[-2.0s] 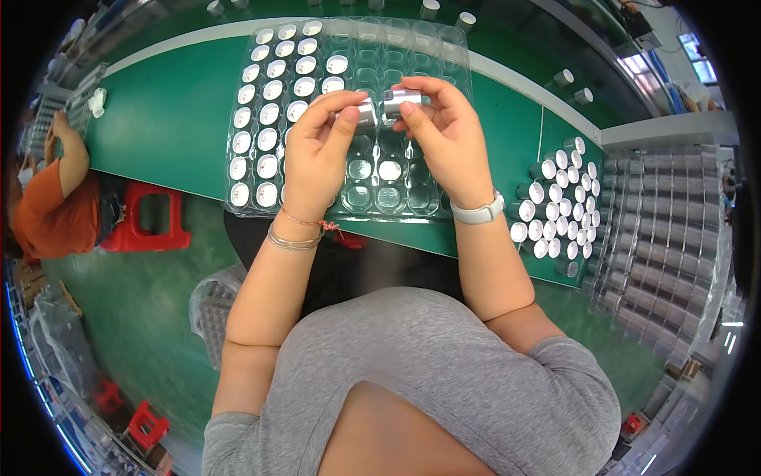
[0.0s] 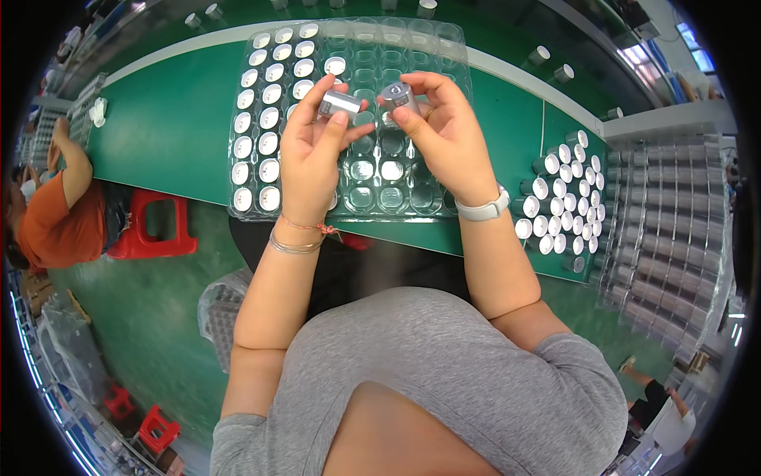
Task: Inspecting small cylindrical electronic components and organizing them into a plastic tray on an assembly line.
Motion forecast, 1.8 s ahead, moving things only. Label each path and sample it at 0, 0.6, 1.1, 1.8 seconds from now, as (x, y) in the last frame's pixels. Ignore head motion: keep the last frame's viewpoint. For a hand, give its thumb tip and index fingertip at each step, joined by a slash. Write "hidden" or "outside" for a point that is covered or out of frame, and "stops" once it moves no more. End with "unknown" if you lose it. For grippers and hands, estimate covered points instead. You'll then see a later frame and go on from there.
silver cylindrical component: (340, 105) (359, 113) (355, 105) hidden
silver cylindrical component: (398, 99) (395, 110) (393, 106) (378, 116)
left hand: (350, 115)/(331, 77) (366, 128)/(358, 85) (364, 126)/(352, 80) (371, 132)/(377, 93)
right hand: (399, 108)/(398, 75) (394, 127)/(391, 86) (394, 127)/(386, 90) (387, 117)/(382, 107)

